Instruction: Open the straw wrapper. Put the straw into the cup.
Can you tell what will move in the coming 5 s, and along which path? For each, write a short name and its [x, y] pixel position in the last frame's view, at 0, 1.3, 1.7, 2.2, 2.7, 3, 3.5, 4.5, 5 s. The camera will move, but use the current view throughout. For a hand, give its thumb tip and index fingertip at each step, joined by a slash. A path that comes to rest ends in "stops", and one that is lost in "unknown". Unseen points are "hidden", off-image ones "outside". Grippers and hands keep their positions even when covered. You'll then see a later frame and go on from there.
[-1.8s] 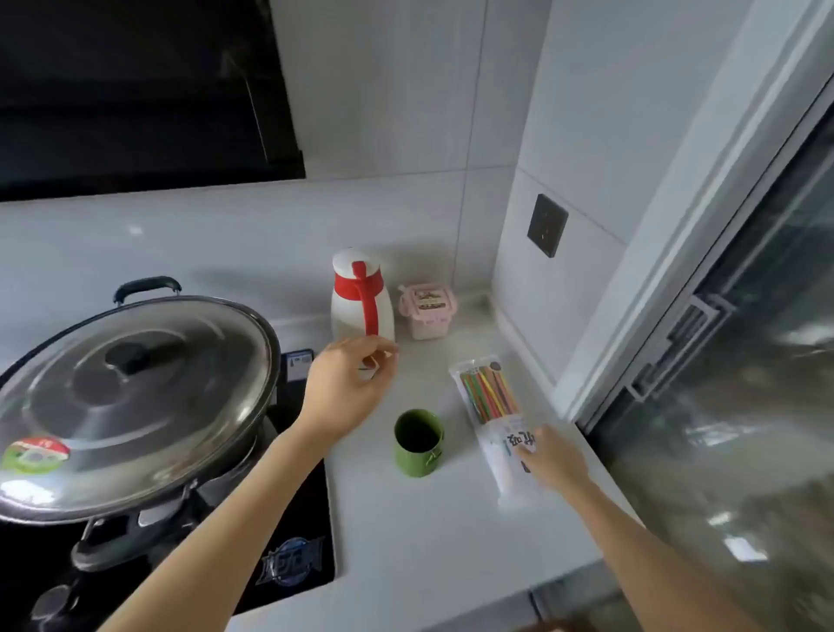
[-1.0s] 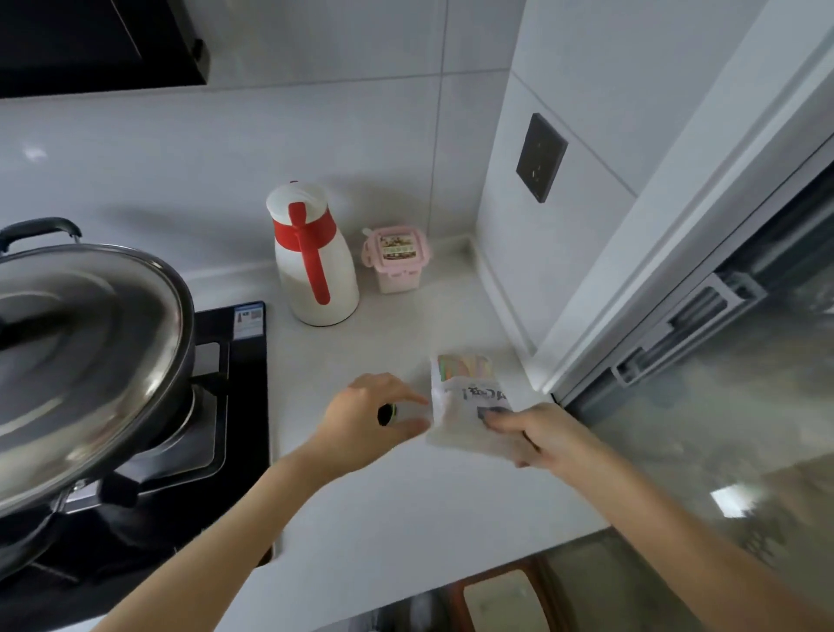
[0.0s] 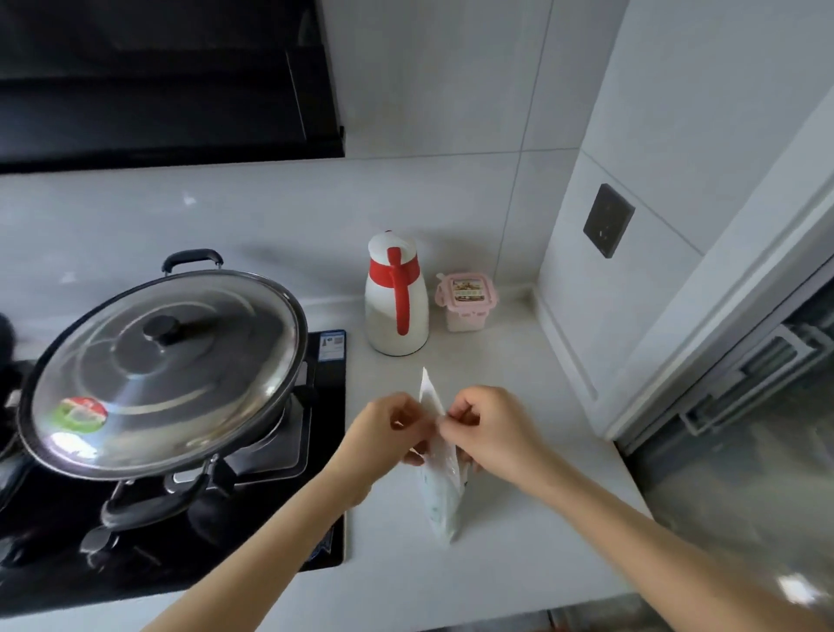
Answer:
white plastic straw bag: [443, 466] [453, 480] [460, 471] [457, 461] [475, 460] [447, 472] [292, 487] [250, 388] [236, 323]
left hand: [435, 422]/[426, 430] [448, 429]/[453, 449] [438, 433]/[419, 448] [492, 516]/[454, 376] [501, 501]/[474, 420] [497, 467]/[488, 386] [397, 513]/[416, 434] [333, 448]/[383, 393] [342, 407]/[406, 371]
right hand: [443, 421]/[455, 431] [468, 428]/[482, 438] [517, 406]/[533, 418] [491, 427]/[501, 432] [520, 421]/[525, 427] [529, 386]/[520, 396] [465, 423]/[429, 436] [377, 425]/[355, 426] [403, 398]/[369, 406]

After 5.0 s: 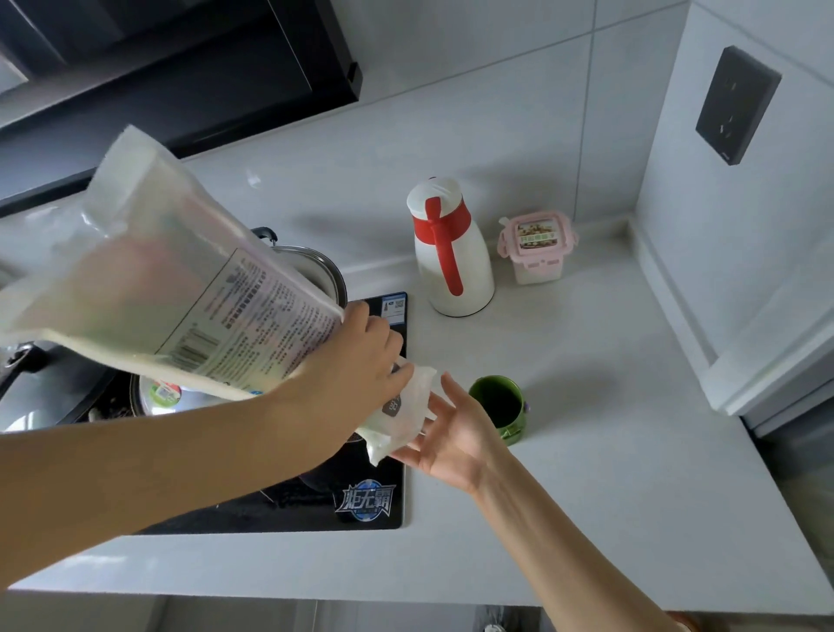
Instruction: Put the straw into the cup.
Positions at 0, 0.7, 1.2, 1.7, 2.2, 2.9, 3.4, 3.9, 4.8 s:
white plastic straw bag: [228, 313] [232, 388] [281, 406] [277, 443] [241, 471] [216, 428] [223, 420] [259, 435] [238, 456]
small bunch of orange, pink and green straws: hidden [442, 375] [472, 318] [511, 323] [549, 293] [472, 369] stops
bunch of mostly orange straws: hidden hidden hidden hidden hidden hidden [405, 372] [456, 353] [619, 267]
left hand: [353, 390]/[424, 348] [341, 396]/[387, 327] [350, 409]/[376, 333] [347, 440]/[368, 364] [314, 468]/[335, 391] [338, 415]/[350, 341] [343, 407]/[368, 340] [332, 443]/[358, 361] [306, 458]/[326, 378]
right hand: [436, 373]/[397, 384] [441, 359]/[438, 362] [483, 296]/[512, 275] [563, 253]/[550, 278] [603, 177]/[598, 234] [515, 318]/[513, 323] [444, 332]/[419, 338] [464, 306]/[458, 319] [739, 143]/[714, 224]

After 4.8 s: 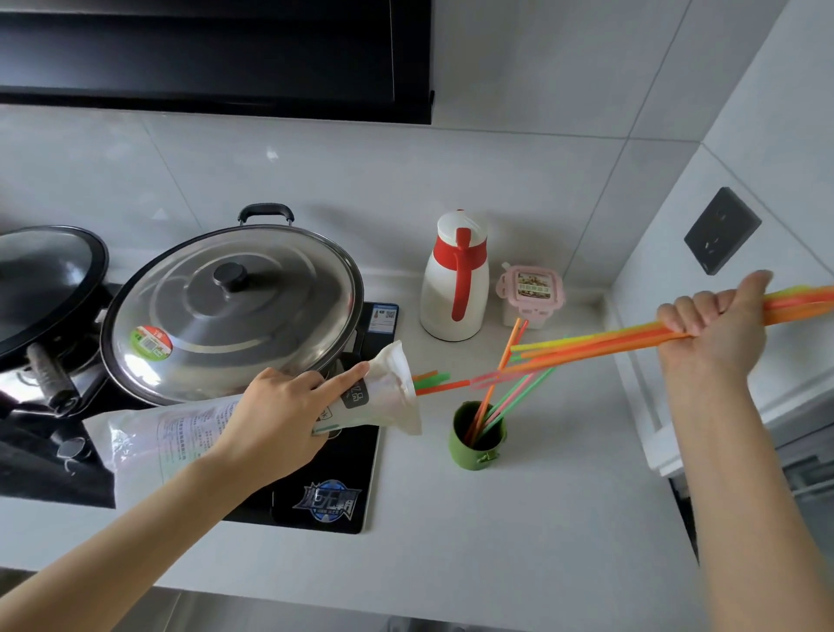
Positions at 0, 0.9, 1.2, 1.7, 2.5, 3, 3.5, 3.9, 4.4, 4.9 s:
white plastic straw bag: [248, 427] [259, 415] [274, 395] [293, 397] [299, 403] [238, 428] [233, 429] [247, 416] [270, 317] [253, 279]
bunch of mostly orange straws: [665, 332] [496, 376] [504, 400] [504, 400] [504, 400] [504, 400] hidden hidden hidden hidden
bunch of mostly green straws: hidden hidden [459, 357] [506, 357] [585, 335] [600, 362] [496, 390] [516, 377] stops
left hand: [314, 443]/[353, 368] [325, 428]/[362, 355] [335, 414]/[377, 338] [347, 415]/[391, 339] [357, 413]/[395, 342] [305, 434]/[339, 354] [304, 428]/[340, 352] [309, 421]/[351, 348] [368, 332]/[449, 302] [362, 323]/[434, 297]
right hand: [751, 263]/[723, 318] [519, 308]/[526, 302] [471, 345]/[450, 356] [535, 319]/[505, 313] [629, 274]/[616, 316] [633, 289]/[622, 343] [495, 327]/[506, 322] [544, 300]/[536, 298] [494, 319]/[456, 325] [466, 333]/[452, 334]

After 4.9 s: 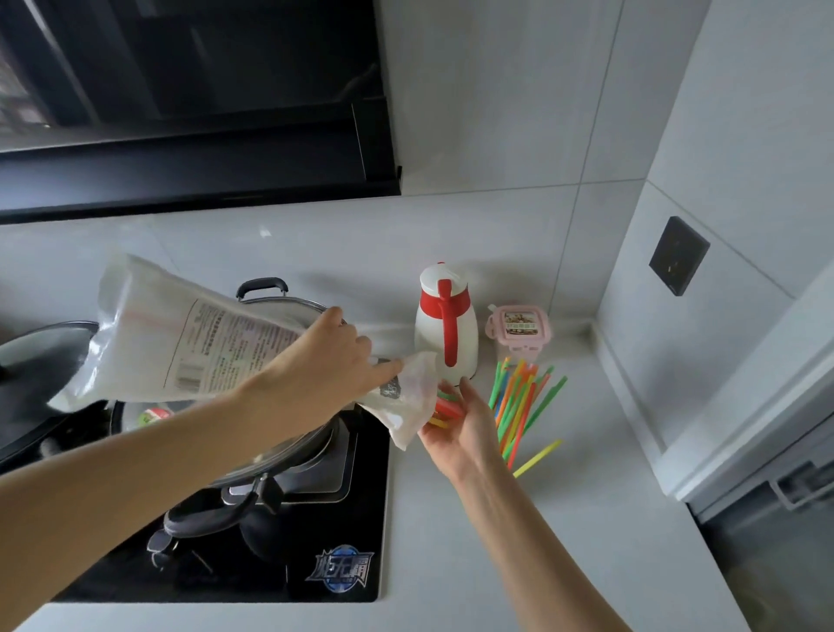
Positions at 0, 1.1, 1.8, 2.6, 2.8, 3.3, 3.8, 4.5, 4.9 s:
white plastic straw bag: [248, 354] [302, 480] [283, 508] [261, 510] [260, 512] [261, 508] [271, 481] [265, 341] [281, 280]
bunch of yellow, red, purple and green straws: [447, 407] [500, 384] [589, 365] [591, 349] [530, 377] [485, 423] [479, 437] hidden hidden
left hand: [352, 382]/[415, 350] [353, 485]/[387, 416] [337, 515]/[362, 445] [314, 505]/[342, 440] [315, 505]/[345, 439] [313, 498]/[343, 431] [326, 480]/[358, 416] [355, 381]/[425, 351] [344, 346]/[422, 333]
right hand: [453, 379]/[439, 381] [495, 342]/[479, 353] [658, 288]/[642, 330] [615, 263]/[616, 312] [516, 310]/[527, 344] [468, 357]/[478, 357] [469, 382]/[472, 383] [450, 359]/[417, 362] [424, 370]/[417, 360]

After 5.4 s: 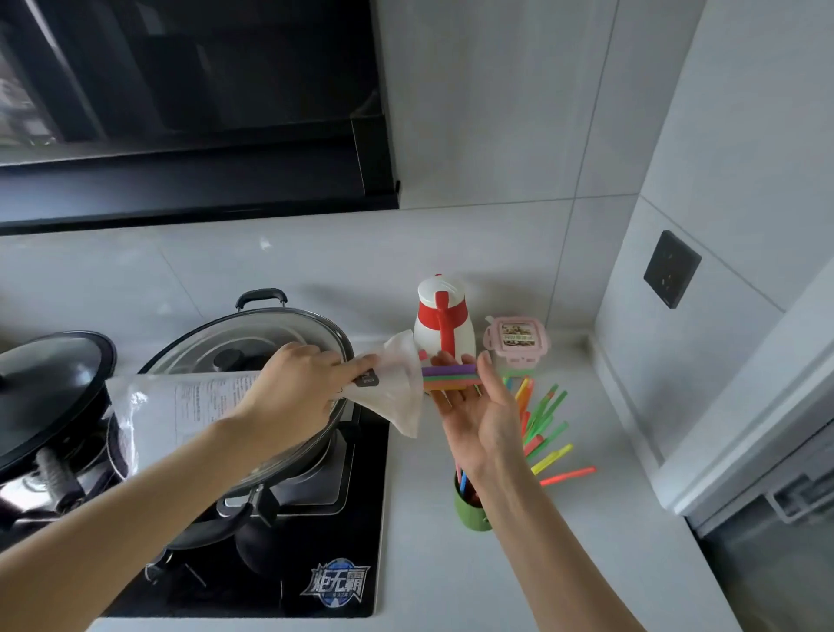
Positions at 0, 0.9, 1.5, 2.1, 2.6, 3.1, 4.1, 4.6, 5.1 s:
white plastic straw bag: [263, 404] [262, 439] [263, 448] [269, 454] [271, 435] [274, 301] [300, 421] [256, 447] [255, 452]
bunch of purple, green and pink straws: [456, 377] [576, 354] [482, 431] [470, 442] [471, 439] hidden hidden hidden hidden
bunch of pink and orange straws: hidden hidden hidden hidden hidden hidden [476, 371] [585, 384] [482, 431]
left hand: [318, 403]/[361, 360] [301, 442]/[343, 386] [297, 452]/[345, 399] [310, 459]/[350, 403] [307, 438]/[353, 387] [341, 347]/[416, 342] [336, 429]/[376, 375] [288, 455]/[325, 397] [284, 459]/[323, 402]
right hand: [472, 354]/[454, 350] [677, 290]/[650, 328] [473, 381]/[480, 424] [480, 372]/[474, 407] [478, 336]/[460, 342] [417, 362]/[393, 358] [446, 348]/[412, 350] [646, 320]/[624, 374] [455, 382]/[472, 418]

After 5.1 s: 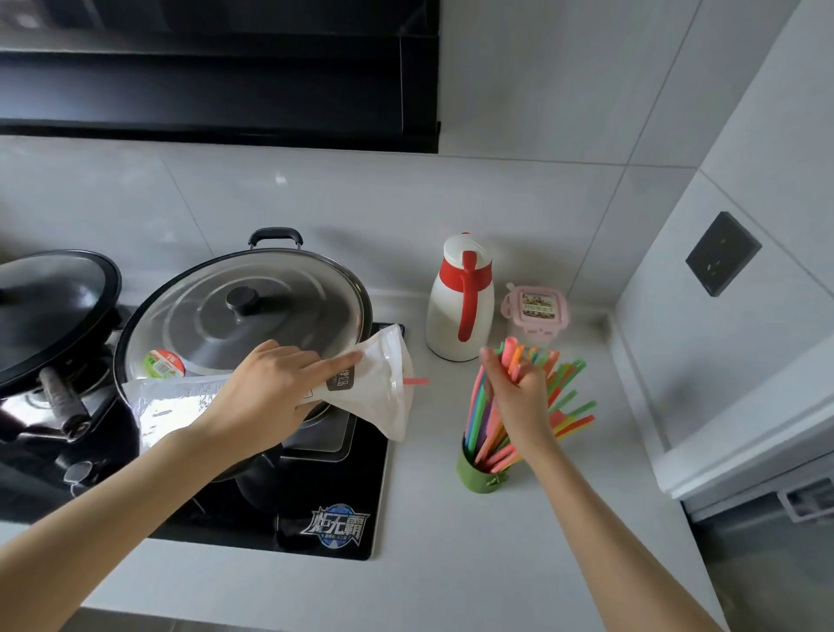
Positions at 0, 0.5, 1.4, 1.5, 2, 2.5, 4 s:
white plastic straw bag: [271, 397] [282, 391] [333, 190] [337, 182] [360, 234] [323, 230] [266, 364]
pink straw: [416, 382] [425, 382] hidden hidden hidden [478, 343] [533, 414]
left hand: [299, 407]/[345, 354] [316, 404]/[357, 350] [353, 289]/[467, 292] [357, 286]/[475, 287] [348, 292]/[487, 302] [363, 270]/[472, 272] [297, 391]/[360, 334]
right hand: [483, 349]/[496, 387] [493, 336]/[483, 363] [451, 335]/[419, 330] [460, 333]/[428, 326] [471, 326]/[428, 321] [457, 353]/[447, 340] [556, 362]/[556, 372]

